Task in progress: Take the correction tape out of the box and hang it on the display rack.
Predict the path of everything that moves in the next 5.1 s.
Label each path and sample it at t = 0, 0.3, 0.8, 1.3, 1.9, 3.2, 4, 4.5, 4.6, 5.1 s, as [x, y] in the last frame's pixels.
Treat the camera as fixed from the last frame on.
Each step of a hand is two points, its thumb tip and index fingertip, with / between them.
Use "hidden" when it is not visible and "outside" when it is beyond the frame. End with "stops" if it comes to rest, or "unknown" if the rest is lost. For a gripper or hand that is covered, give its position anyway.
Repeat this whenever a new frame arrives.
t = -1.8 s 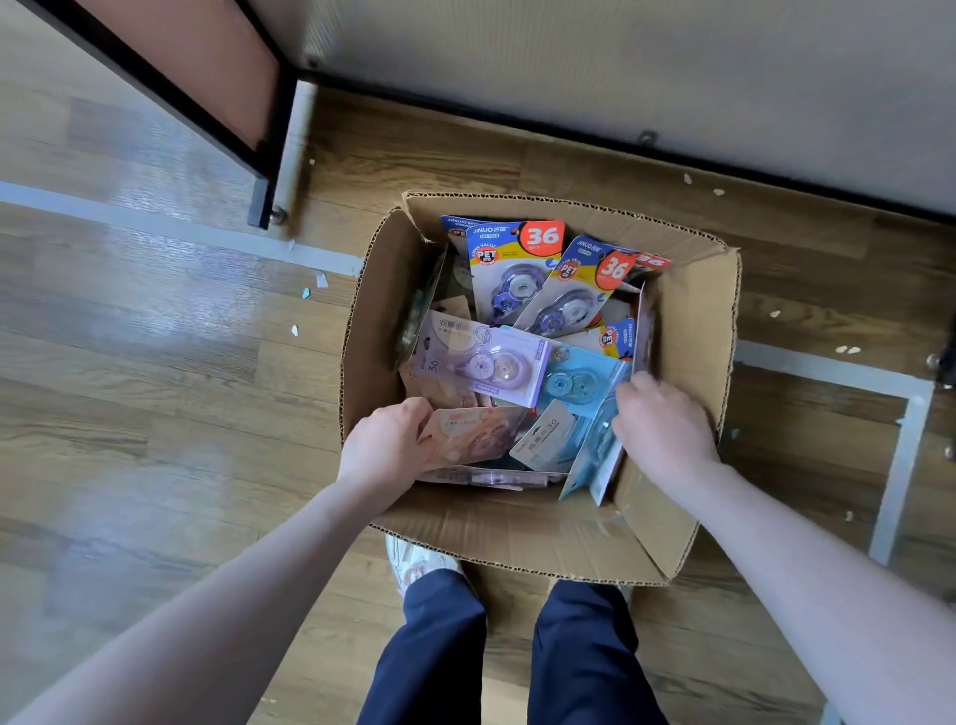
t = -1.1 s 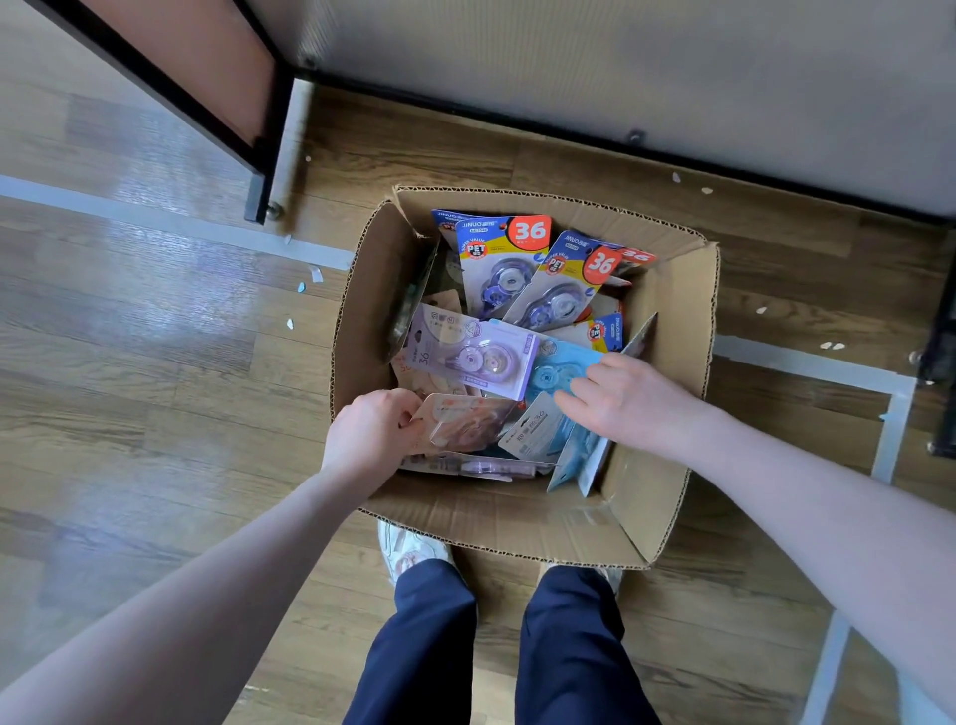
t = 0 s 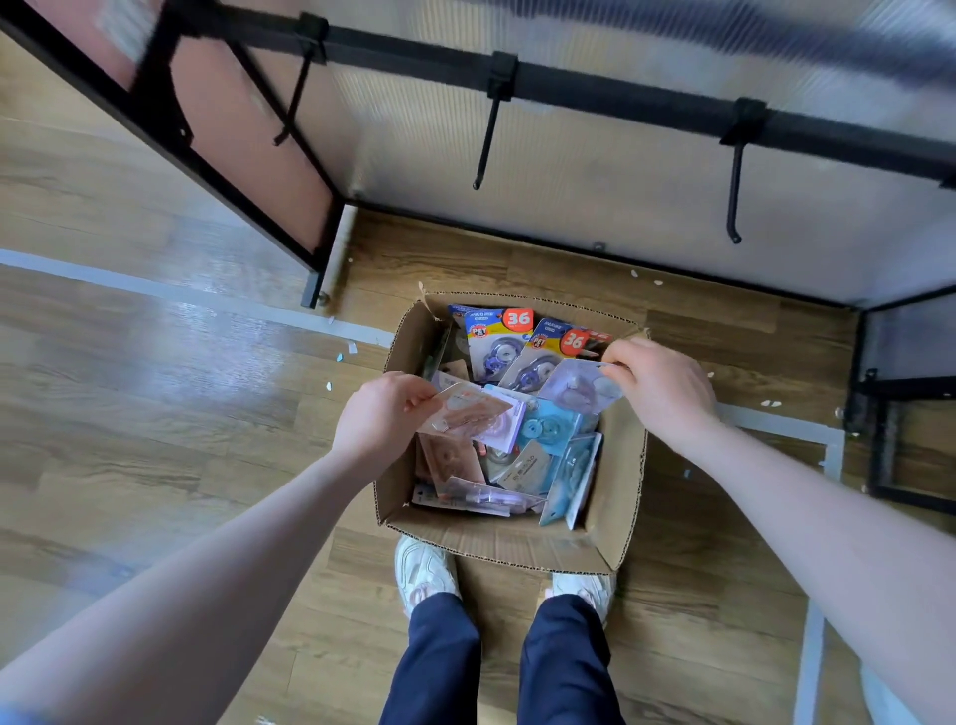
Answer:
pink correction tape pack: [465, 411] [458, 363] [393, 141] outside outside outside outside outside outside outside
purple correction tape pack: [580, 387] [592, 328] [681, 115] outside outside outside outside stops
left hand: [436, 394]/[435, 400] [424, 328]/[426, 338] outside unknown
right hand: [607, 353]/[608, 360] [633, 278]/[630, 290] outside unknown

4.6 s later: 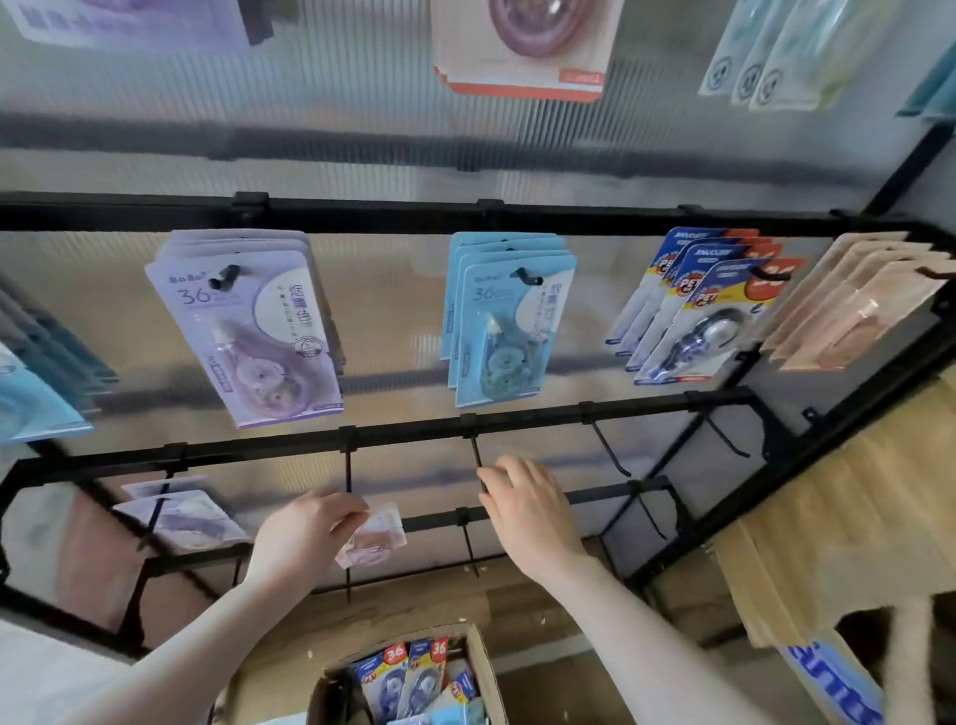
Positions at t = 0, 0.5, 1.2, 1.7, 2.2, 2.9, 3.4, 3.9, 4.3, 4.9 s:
pink correction tape pack: [372, 538] [377, 546] [372, 543] [364, 497] [371, 491] stops
light blue correction tape pack: outside outside outside outside outside outside outside outside [439, 703] [439, 718]
left hand: [362, 513]/[365, 508] [365, 523]/[367, 518] [349, 508]/[359, 505] [359, 462]/[366, 456] [324, 539]/[322, 509] outside/[340, 724] outside/[351, 708] outside outside outside
right hand: [484, 509]/[485, 482] [514, 505]/[514, 481] [493, 513]/[495, 485] [492, 539]/[508, 495] [482, 589]/[485, 551] [437, 694]/[436, 657] [452, 697]/[445, 692] [456, 712]/[455, 712] [467, 676]/[458, 665] [417, 706]/[400, 683]

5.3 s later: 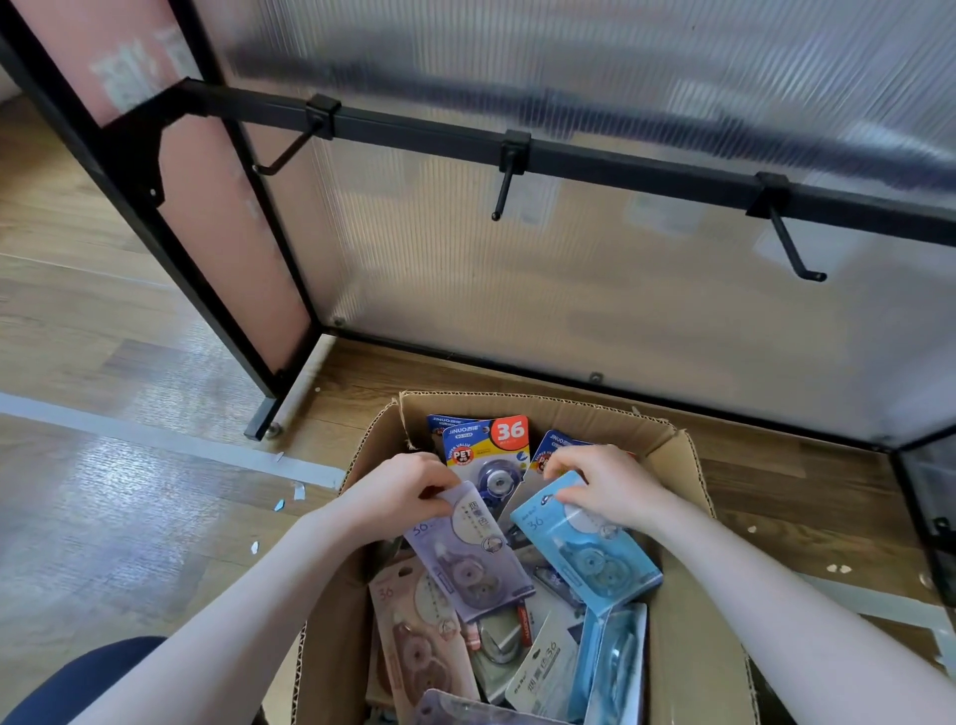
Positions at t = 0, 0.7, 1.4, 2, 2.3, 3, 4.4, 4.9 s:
purple correction tape pack: [468, 552] [473, 544] [466, 428] hidden hidden hidden outside outside
light blue correction tape pack: [587, 544] [586, 550] [607, 439] hidden hidden hidden hidden hidden
left hand: [455, 500]/[460, 488] [462, 486]/[456, 484] [453, 375]/[452, 380] unknown
right hand: [557, 495]/[543, 487] [552, 494]/[555, 497] [618, 405]/[619, 418] unknown

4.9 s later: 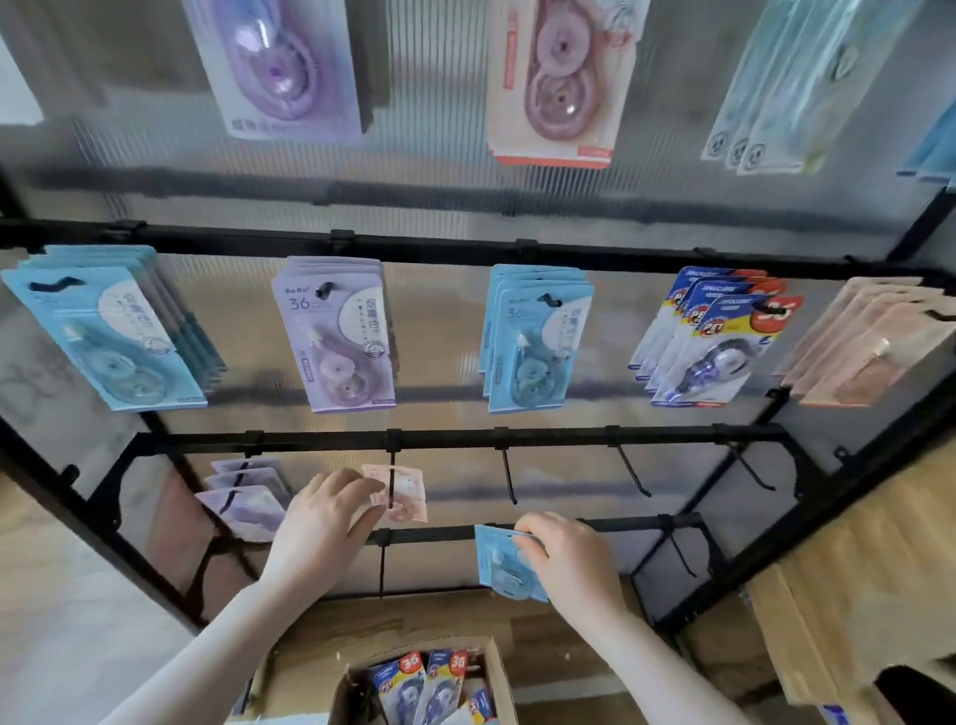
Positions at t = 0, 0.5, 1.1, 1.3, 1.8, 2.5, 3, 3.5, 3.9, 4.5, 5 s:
light blue correction tape pack: [511, 564] [521, 540] [505, 533] [508, 527] [507, 522] [498, 478] [504, 473] stops
left hand: [375, 513]/[375, 497] [452, 523]/[441, 514] [440, 564]/[431, 558] [444, 574]/[437, 569] [440, 597]/[434, 588] [414, 612]/[415, 586] [405, 645]/[400, 601] [391, 720]/[374, 680] outside/[381, 719] outside outside
right hand: [515, 524]/[515, 525] [535, 514]/[532, 510] [519, 516]/[517, 505] [522, 511]/[519, 498] [516, 519]/[509, 486] [521, 472]/[512, 436] [544, 517]/[550, 480] [498, 639]/[498, 604] [471, 695]/[465, 668] [477, 705]/[467, 682] [481, 696]/[474, 690]

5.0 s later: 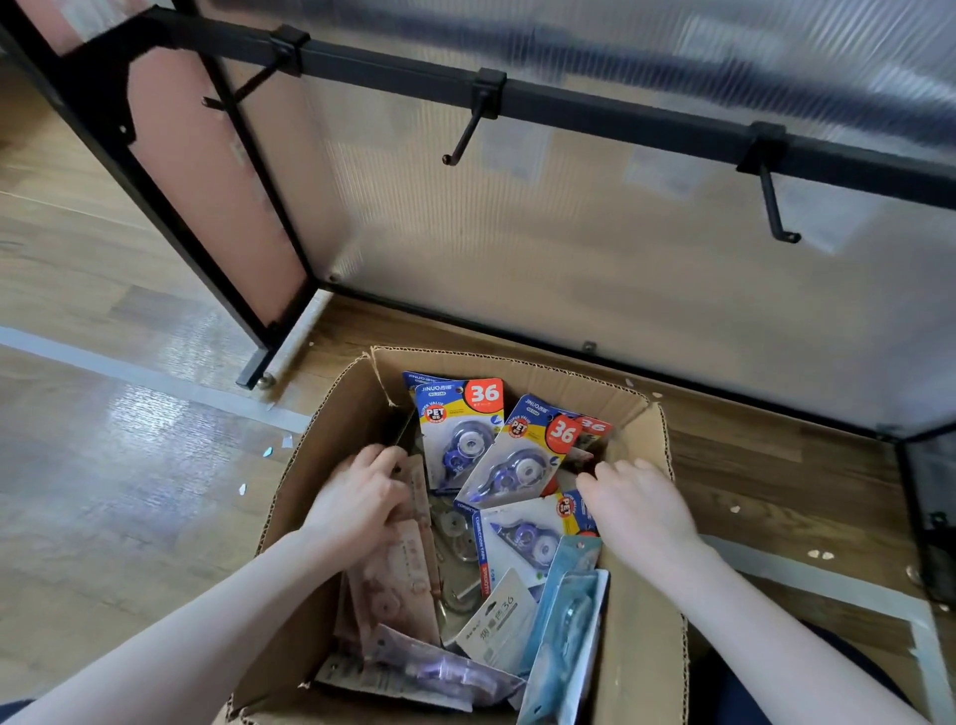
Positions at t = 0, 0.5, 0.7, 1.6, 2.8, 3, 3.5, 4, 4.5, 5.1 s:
pink correction tape pack: [391, 586] [384, 568] [381, 566] [396, 461] hidden hidden hidden hidden outside outside
light blue correction tape pack: [565, 576] [553, 599] [539, 603] [573, 480] hidden hidden hidden hidden outside outside
left hand: [402, 519]/[398, 506] [410, 499]/[389, 496] [405, 501]/[394, 497] [387, 387]/[373, 398] unknown
right hand: [596, 494]/[584, 481] [569, 547]/[561, 551] [540, 548]/[551, 543] [582, 420]/[579, 428] unknown

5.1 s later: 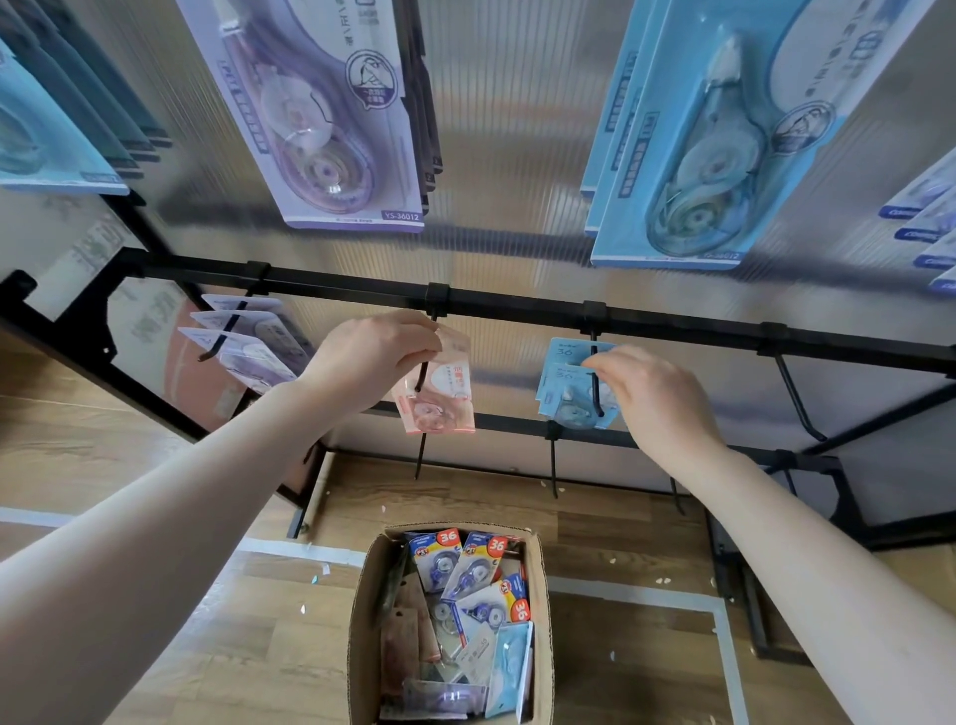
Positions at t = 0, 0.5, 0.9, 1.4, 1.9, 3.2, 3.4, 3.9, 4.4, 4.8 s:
pink correction tape pack: [435, 393] [439, 389] [438, 369] stops
blue and yellow 36 correction tape pack: [435, 559] [435, 559] [435, 559] [435, 559] [435, 559] [435, 559] [435, 559] [437, 572] [432, 581] [430, 583]
left hand: [426, 355]/[432, 355] [419, 357]/[440, 349] [435, 370]/[435, 347] [453, 482]/[436, 422] [441, 576]/[430, 527] [438, 581]/[427, 551] [440, 567]/[433, 528] [426, 580]/[425, 547] [424, 553]/[426, 545] [420, 559]/[421, 552]
right hand: [597, 384]/[590, 351] [605, 375]/[602, 352] [622, 410]/[632, 345] [617, 494]/[640, 422] [545, 584]/[559, 527] [492, 577]/[493, 540] [493, 577]/[494, 540] [492, 568]/[493, 531] [494, 557]/[485, 527] [489, 556]/[487, 529]

